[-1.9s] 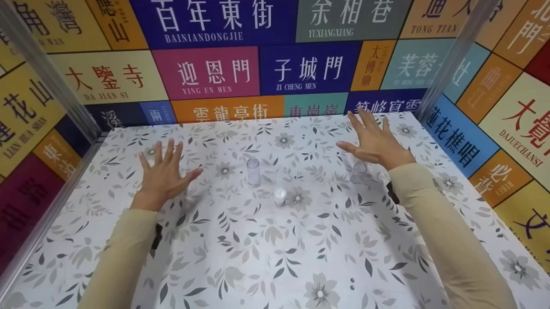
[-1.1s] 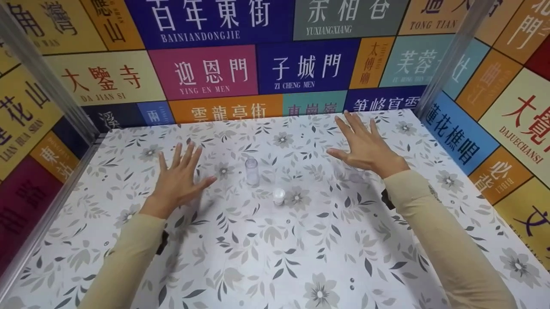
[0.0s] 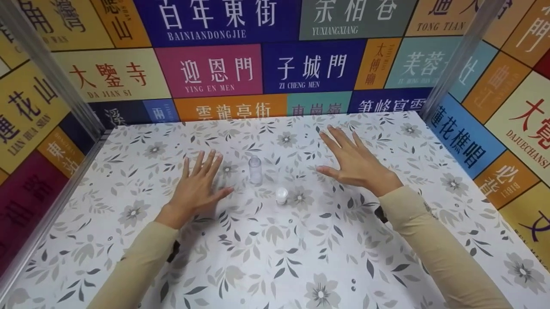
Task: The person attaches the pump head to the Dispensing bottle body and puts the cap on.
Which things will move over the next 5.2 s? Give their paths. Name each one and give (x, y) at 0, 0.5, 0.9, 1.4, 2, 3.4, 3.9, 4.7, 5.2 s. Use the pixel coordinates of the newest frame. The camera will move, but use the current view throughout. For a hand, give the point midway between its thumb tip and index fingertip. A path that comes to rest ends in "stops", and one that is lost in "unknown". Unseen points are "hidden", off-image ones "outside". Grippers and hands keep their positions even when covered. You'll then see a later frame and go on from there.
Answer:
white pump head: (282, 197) (282, 197) (282, 197) (282, 197) (282, 197) (281, 195) (282, 194) (279, 191) (274, 180)
left hand: (231, 169) (240, 173) (246, 174) (253, 174) (255, 171) (263, 165) stops
right hand: (324, 147) (313, 156) (304, 167) (298, 176) (290, 182) (284, 191) (284, 193) (282, 190) (278, 179)

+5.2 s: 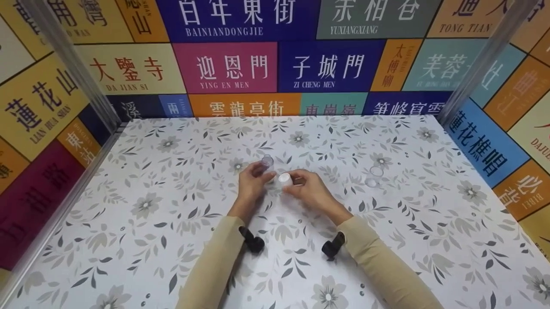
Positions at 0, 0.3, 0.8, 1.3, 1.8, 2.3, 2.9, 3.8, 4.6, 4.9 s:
white pump head: (285, 179) (285, 172) (284, 165) (284, 152) (279, 150) (274, 146) (269, 146) (267, 150) stops
right hand: (289, 178) (289, 167) (287, 162) (288, 148) (281, 144) (279, 137) (274, 141) (272, 145) stops

